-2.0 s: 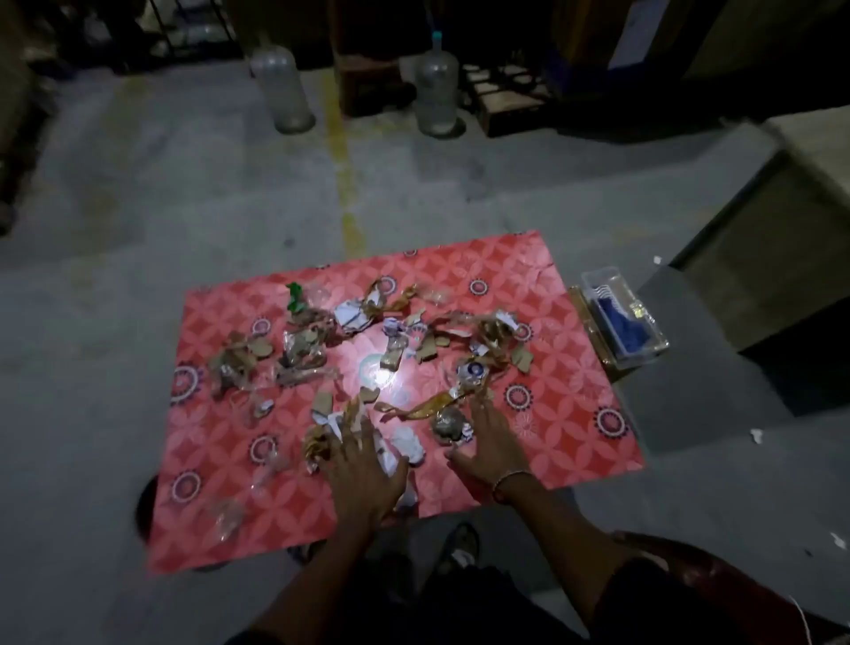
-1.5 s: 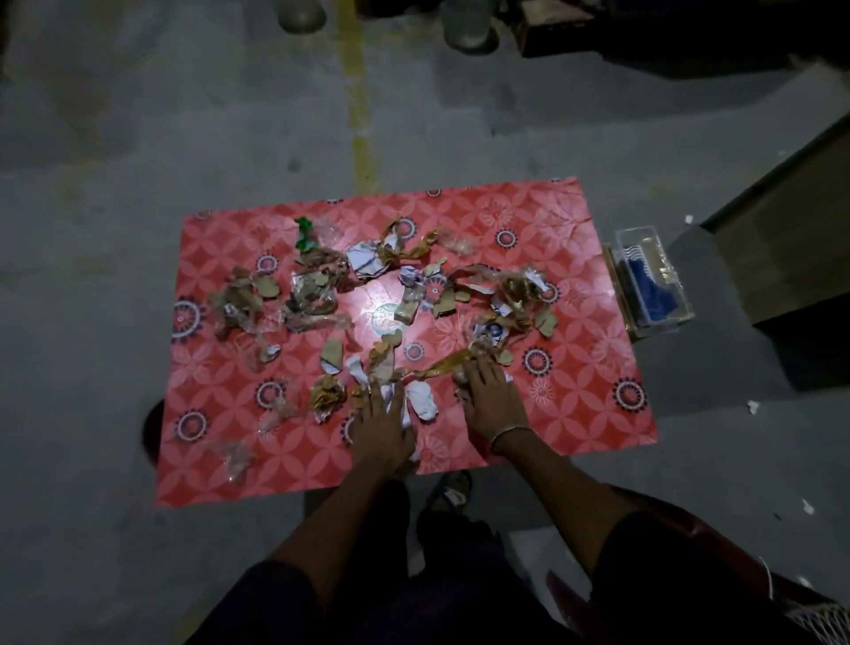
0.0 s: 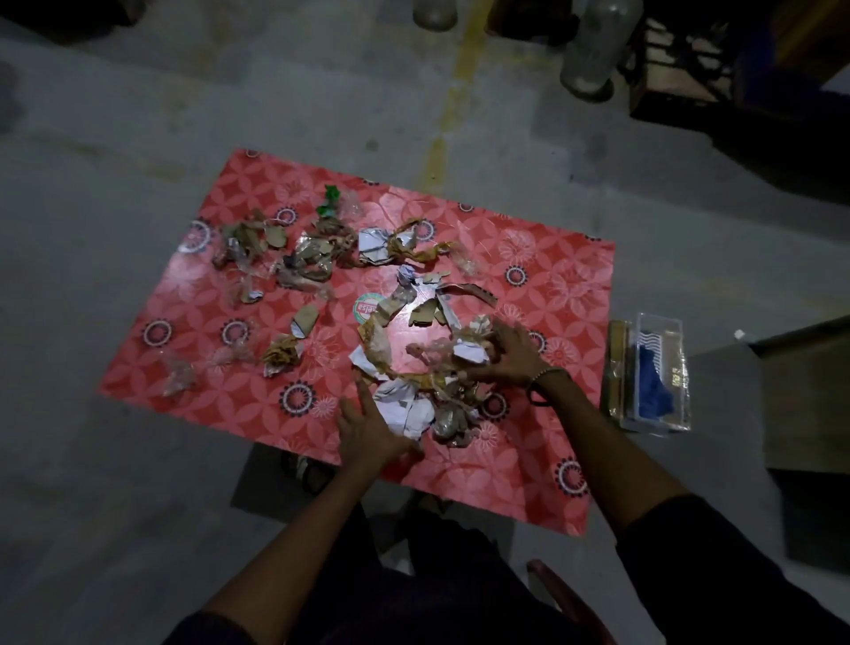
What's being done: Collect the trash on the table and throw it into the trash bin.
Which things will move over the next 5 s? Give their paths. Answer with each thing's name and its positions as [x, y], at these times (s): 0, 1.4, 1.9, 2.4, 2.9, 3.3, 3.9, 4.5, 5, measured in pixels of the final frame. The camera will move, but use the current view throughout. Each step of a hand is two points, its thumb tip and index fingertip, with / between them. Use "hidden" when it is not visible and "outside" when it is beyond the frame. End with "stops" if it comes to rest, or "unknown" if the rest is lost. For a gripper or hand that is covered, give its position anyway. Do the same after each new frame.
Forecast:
bunch of white paper and brown scraps: [425, 386] [424, 351] [328, 310] [86, 287] [49, 286] [128, 317] [189, 343] stops
left hand: [427, 440]/[357, 378] [443, 395]/[404, 328] [323, 353]/[282, 277] [56, 318]/[9, 252] [31, 305]/outside [108, 318]/[97, 296] [156, 354]/[153, 337] [73, 310]/[74, 287] [57, 287]/[87, 270]
right hand: [465, 374]/[493, 318] [422, 389]/[430, 334] [295, 336]/[322, 270] [2, 307]/[22, 251] outside/[6, 256] [79, 313]/[100, 294] [160, 351]/[188, 337] [62, 291]/[96, 283] [137, 287]/[171, 269]

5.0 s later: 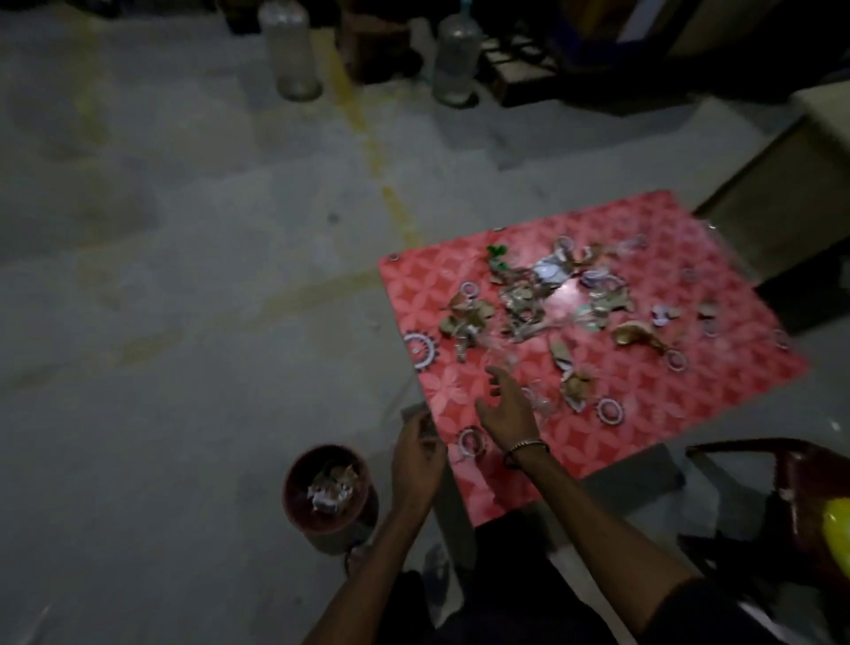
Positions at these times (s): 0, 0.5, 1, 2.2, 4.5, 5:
bunch of brown tape and cardboard scraps: [614, 332] [614, 332] [619, 331] [593, 340] hidden hidden
left hand: [440, 443]/[434, 416] [485, 358]/[447, 344] [563, 379]/[530, 356] [565, 335]/[531, 318] unknown
right hand: [478, 403]/[486, 372] [528, 406]/[524, 379] [636, 320]/[640, 302] [601, 296]/[600, 282] unknown

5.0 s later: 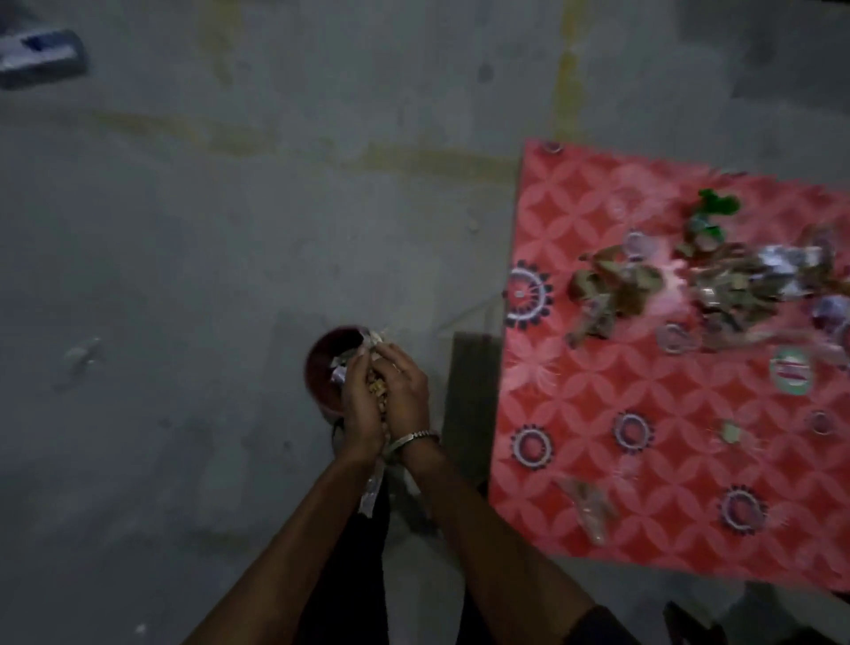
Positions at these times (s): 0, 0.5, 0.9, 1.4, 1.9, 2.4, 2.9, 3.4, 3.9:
bunch of crumpled plastic, paper and cardboard: [746, 283] [746, 283] [746, 283] [746, 283] [746, 283] [756, 289] [735, 287] [748, 296] [740, 313]

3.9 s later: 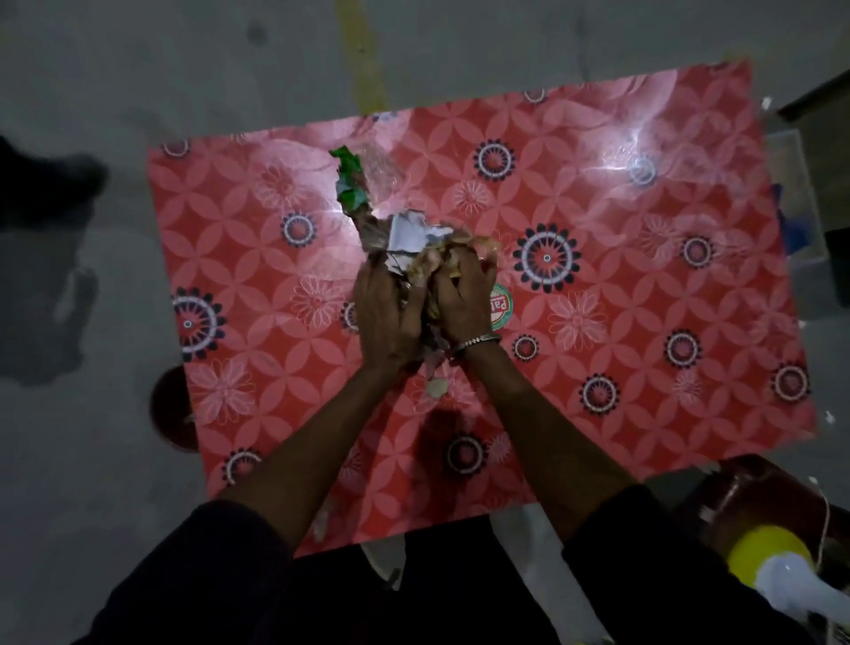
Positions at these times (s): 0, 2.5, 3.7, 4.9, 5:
bunch of crumpled plastic, paper and cardboard: [422, 266] [185, 408] [192, 399] stops
small cardboard scrap: [437, 387] [437, 387] [437, 387] [416, 306] [417, 293]
left hand: [414, 271]/[403, 251] [162, 416]/[178, 420] [275, 452]/[272, 408] [331, 358]/[315, 316] [334, 358]/[317, 316]
right hand: [438, 256]/[435, 253] [177, 399]/[198, 394] [322, 442]/[324, 412] [390, 301]/[450, 254] [389, 291]/[449, 240]

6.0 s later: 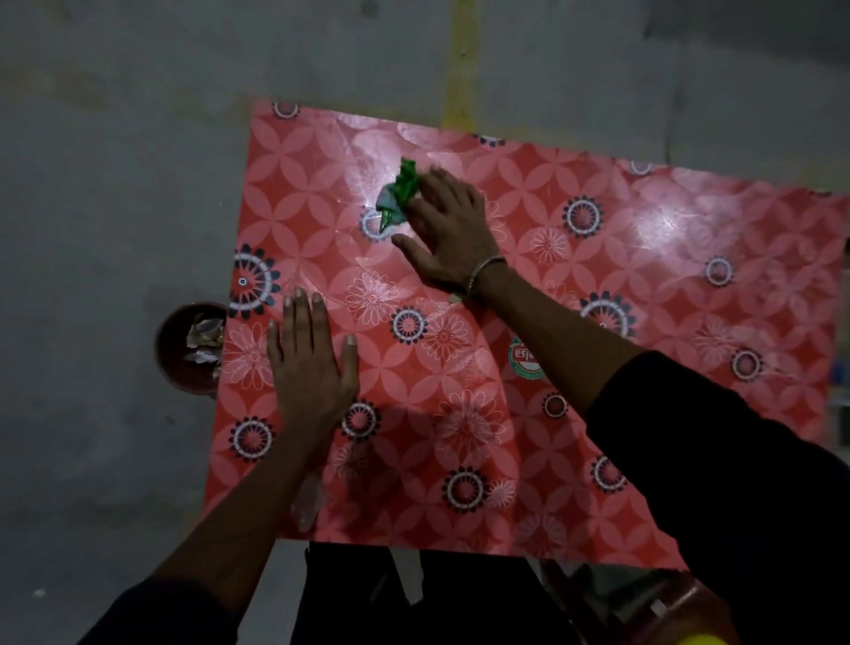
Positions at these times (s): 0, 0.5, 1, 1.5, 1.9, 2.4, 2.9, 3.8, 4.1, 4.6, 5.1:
green wrapper: [398, 194] [422, 255] [514, 244] [578, 281] [578, 304] [557, 303] [456, 317] [221, 356] [155, 357] [227, 329] [230, 332]
small cardboard scrap: hidden hidden [462, 317] hidden hidden hidden [425, 358] [297, 373] stops
left hand: [345, 335]/[307, 295] [377, 297]/[355, 266] [430, 187]/[397, 139] [520, 326]/[507, 269] [512, 303]/[490, 301] [486, 290]/[473, 324] [430, 309]/[435, 330] [155, 337]/[182, 334] [90, 335]/[130, 337] [141, 339]/[173, 338] [85, 358]/[103, 349]
right hand: [398, 234]/[408, 198] [423, 257]/[436, 264] [513, 224]/[510, 230] [581, 262]/[578, 260] [588, 296]/[585, 288] [568, 291]/[565, 285] [460, 302]/[455, 300] [176, 355]/[180, 337] [99, 351]/[108, 345] [197, 335]/[208, 335] [101, 355]/[102, 347]

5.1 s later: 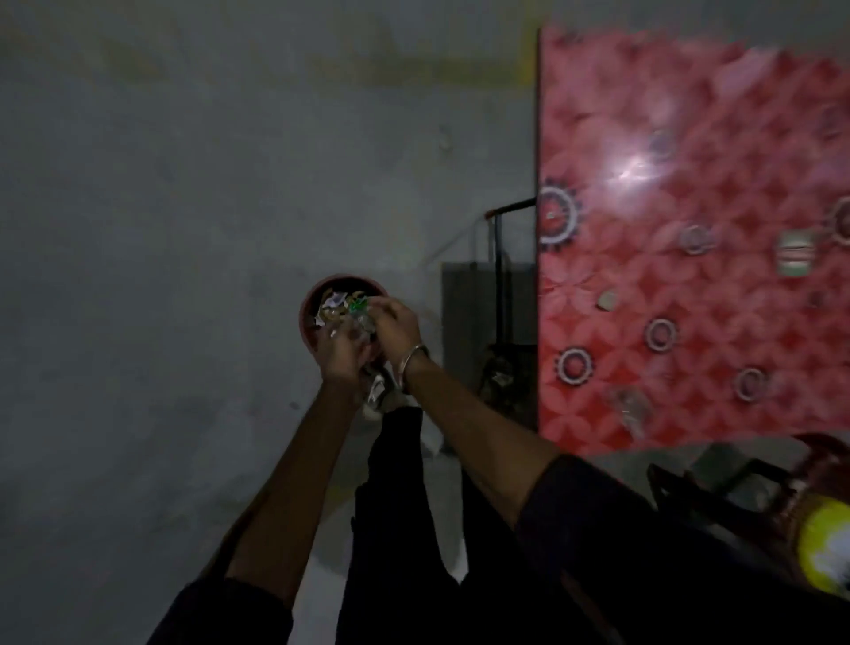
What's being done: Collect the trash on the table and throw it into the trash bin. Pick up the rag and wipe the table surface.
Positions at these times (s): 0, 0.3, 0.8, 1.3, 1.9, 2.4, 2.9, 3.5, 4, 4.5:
clear plastic scrap: [631, 410] [631, 410] [630, 407] [667, 386] [494, 350] [357, 319] [363, 318] hidden hidden hidden
left hand: [356, 322]/[360, 312] [488, 308]/[498, 299] [632, 318]/[623, 291] [614, 343]/[596, 345] [497, 365]/[494, 352] [322, 354]/[326, 351] [323, 338]/[330, 338] [433, 341]/[444, 344] [762, 435]/[765, 428] outside
right hand: [372, 316]/[365, 310] [510, 320]/[500, 313] [634, 427]/[642, 366] [683, 385]/[678, 379] [507, 358]/[500, 342] [373, 329]/[373, 319] [366, 320]/[369, 308] [463, 334]/[452, 322] [823, 424]/[816, 416] outside

